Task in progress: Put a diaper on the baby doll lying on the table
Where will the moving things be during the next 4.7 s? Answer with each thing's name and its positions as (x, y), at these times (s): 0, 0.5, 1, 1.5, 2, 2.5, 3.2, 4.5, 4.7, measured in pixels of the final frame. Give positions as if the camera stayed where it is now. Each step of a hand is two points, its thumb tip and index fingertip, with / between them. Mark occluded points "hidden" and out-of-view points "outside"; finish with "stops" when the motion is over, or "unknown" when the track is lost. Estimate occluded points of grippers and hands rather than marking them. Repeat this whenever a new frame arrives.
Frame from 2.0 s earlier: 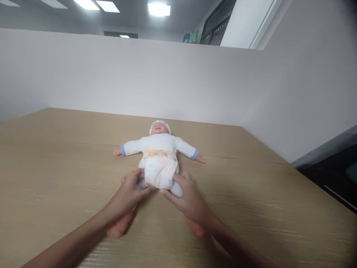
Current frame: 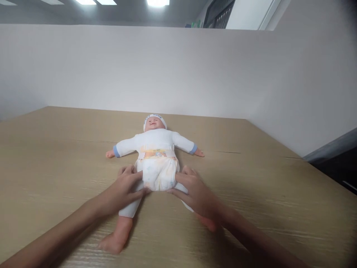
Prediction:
left hand: (150, 188)/(151, 184) (153, 184)/(151, 185) (146, 170)/(151, 180) (146, 168)/(144, 183) (149, 175)/(149, 183) (151, 186)/(149, 181) (151, 185)/(153, 177) (149, 180)/(150, 177) (153, 196)/(154, 179)
right hand: (168, 190)/(175, 190) (168, 190)/(167, 185) (171, 176)/(167, 180) (174, 170)/(165, 166) (167, 188)/(166, 178) (168, 183)/(169, 182) (168, 182)/(168, 177) (170, 189)/(165, 173) (168, 192)/(167, 180)

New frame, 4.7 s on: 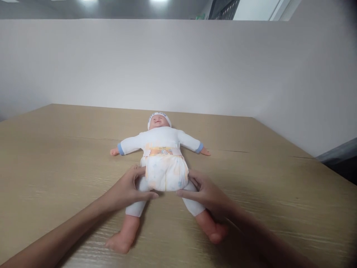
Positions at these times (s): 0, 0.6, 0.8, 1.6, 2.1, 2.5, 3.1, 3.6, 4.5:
white diaper with orange print: (166, 169) (165, 169) (166, 168) (166, 168) (166, 168) (165, 168) (160, 168) stops
left hand: (159, 195)/(160, 177) (155, 185)/(160, 174) (156, 185)/(158, 174) (152, 173)/(156, 175) (146, 165)/(145, 178) (145, 163)/(143, 176) (141, 163)/(140, 170) (138, 163)/(141, 161) (125, 164)/(128, 173)
right hand: (175, 191)/(174, 179) (175, 184)/(172, 171) (175, 184)/(171, 169) (180, 183)/(172, 166) (185, 170)/(175, 165) (187, 167)/(178, 169) (184, 173)/(188, 173) (178, 192)/(178, 164) (193, 177)/(186, 162)

